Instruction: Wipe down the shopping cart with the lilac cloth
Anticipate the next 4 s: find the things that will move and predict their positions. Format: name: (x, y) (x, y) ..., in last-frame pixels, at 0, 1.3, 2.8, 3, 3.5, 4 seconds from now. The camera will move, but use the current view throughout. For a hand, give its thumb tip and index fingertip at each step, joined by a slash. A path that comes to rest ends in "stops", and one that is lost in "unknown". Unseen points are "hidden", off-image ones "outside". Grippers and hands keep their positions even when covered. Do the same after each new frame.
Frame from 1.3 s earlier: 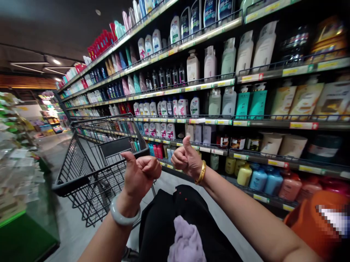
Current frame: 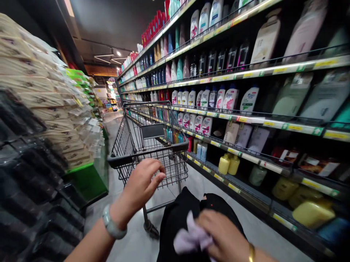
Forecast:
lilac cloth: (192, 237) (170, 137) (227, 153) (229, 138) (234, 148) (239, 148)
black wire shopping cart: (149, 146) (163, 129) (187, 128) (188, 127) (192, 127) (192, 128)
left hand: (167, 174)/(164, 176) (168, 143)/(164, 149) (219, 143)/(205, 150) (224, 150)/(210, 149) (232, 149)/(216, 150) (235, 150)/(222, 151)
right hand: (201, 240)/(194, 230) (175, 144)/(173, 138) (226, 152)/(226, 148) (231, 145)/(237, 136) (236, 152)/(236, 148) (244, 152)/(245, 147)

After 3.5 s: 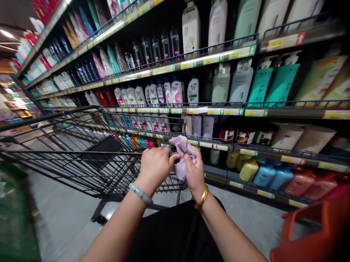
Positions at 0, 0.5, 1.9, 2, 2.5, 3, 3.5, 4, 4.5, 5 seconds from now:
lilac cloth: (182, 153) (186, 152) (169, 163) (168, 161) (161, 163) (151, 165) (143, 164) (152, 159) stops
black wire shopping cart: (104, 154) (105, 155) (94, 156) (92, 157) (85, 158) (88, 158) (101, 153) (106, 153) stops
left hand: (180, 155)/(167, 158) (183, 155)/(173, 158) (162, 165)/(150, 167) (161, 166)/(149, 168) (152, 168)/(140, 172) (132, 170)/(123, 178) (136, 161)/(133, 166) (131, 163)/(126, 170) (131, 164)/(126, 171) (132, 165)/(128, 172)
right hand: (186, 156)/(186, 150) (192, 154)/(193, 147) (172, 162)/(174, 155) (171, 161)/(172, 154) (166, 163)/(165, 157) (155, 163)/(153, 157) (145, 166)/(143, 158) (153, 161)/(153, 155) stops

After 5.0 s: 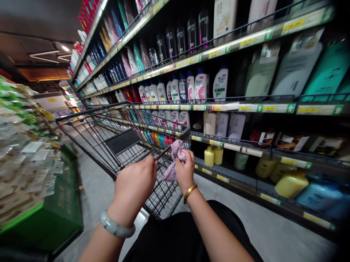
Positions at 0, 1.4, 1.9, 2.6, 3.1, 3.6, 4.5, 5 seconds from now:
lilac cloth: (175, 157) (182, 157) (174, 159) (174, 162) (187, 149) (184, 152) (180, 157) (180, 161)
black wire shopping cart: (129, 149) (129, 146) (130, 146) (130, 146) (126, 151) (125, 151) (117, 149) (104, 156)
left hand: (155, 163)/(149, 170) (170, 161)/(161, 166) (163, 158)/(151, 171) (164, 157)/(153, 170) (177, 162)/(167, 175) (177, 164)/(166, 179) (159, 157)/(149, 165) (164, 153)/(156, 159)
right hand: (177, 159)/(176, 152) (183, 155)/(183, 151) (176, 159)/(175, 154) (176, 161)/(176, 155) (185, 157)/(187, 152) (183, 159)/(184, 152) (182, 156)/(182, 150) (181, 156)/(182, 151)

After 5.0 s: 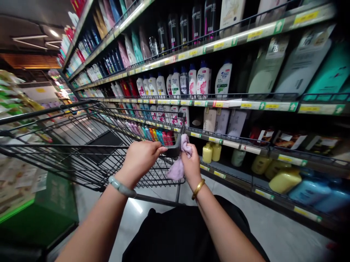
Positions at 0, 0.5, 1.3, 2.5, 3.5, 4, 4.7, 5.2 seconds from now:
lilac cloth: (181, 156) (179, 156) (178, 157) (168, 156) (157, 154) (170, 145) (176, 151) (165, 155)
black wire shopping cart: (101, 149) (94, 152) (87, 156) (56, 188) (71, 179) (85, 177) (98, 172) (95, 176)
left hand: (165, 147)/(156, 154) (151, 147)/(146, 151) (151, 149)/(142, 158) (156, 149)/(155, 153) (149, 143)/(142, 150) (161, 138)/(153, 144) (166, 134)/(157, 140) (166, 131)/(159, 136)
right hand: (183, 152)/(184, 146) (182, 153)/(183, 147) (182, 155)/(183, 149) (170, 164)/(167, 157) (165, 159)/(159, 152) (172, 151)/(171, 145) (177, 153)/(177, 148) (166, 158)/(166, 151)

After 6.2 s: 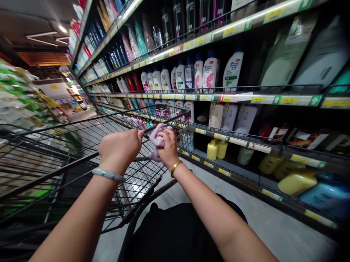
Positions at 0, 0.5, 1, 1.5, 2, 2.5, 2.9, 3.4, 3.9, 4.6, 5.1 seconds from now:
lilac cloth: (157, 139) (160, 139) (166, 145) (170, 150) (170, 148) (165, 147) (158, 145) (156, 144) (157, 149) (157, 148) (157, 154)
black wire shopping cart: (93, 169) (107, 159) (108, 157) (104, 161) (103, 160) (110, 156) (110, 155) (108, 155) (108, 155) (101, 159) (83, 166)
left hand: (144, 131)/(132, 142) (151, 126)/(139, 135) (153, 125)/(142, 133) (155, 124)/(144, 131) (159, 124)/(146, 130) (124, 139)/(114, 151) (125, 140)/(113, 153) (129, 139)/(120, 150) (132, 138)/(122, 149) (129, 138)/(122, 150) (114, 146)/(114, 130)
right hand: (161, 146)/(158, 137) (161, 142)/(161, 136) (166, 145)/(167, 139) (172, 149)/(174, 145) (170, 150)/(172, 146) (167, 149)/(168, 143) (160, 148)/(160, 141) (158, 148)/(156, 142) (159, 151)/(158, 143) (158, 150)/(158, 143) (161, 155)/(160, 149)

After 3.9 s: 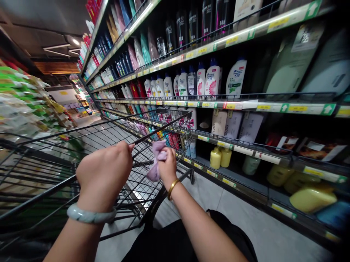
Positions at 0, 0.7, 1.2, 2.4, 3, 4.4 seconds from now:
lilac cloth: (157, 158) (157, 157) (157, 164) (128, 171) (138, 180) (105, 189)
black wire shopping cart: (104, 167) (97, 172) (76, 181) (71, 180) (71, 180) (23, 197)
left hand: (130, 148)/(120, 160) (128, 149)/(120, 161) (110, 158)/(112, 140) (97, 171)/(83, 186) (99, 169)/(86, 182) (17, 216)/(30, 217)
right hand: (160, 160)/(159, 152) (159, 159)/(159, 152) (161, 165)/(161, 157) (137, 176)/(131, 168) (143, 183)/(140, 176) (110, 195)/(107, 188)

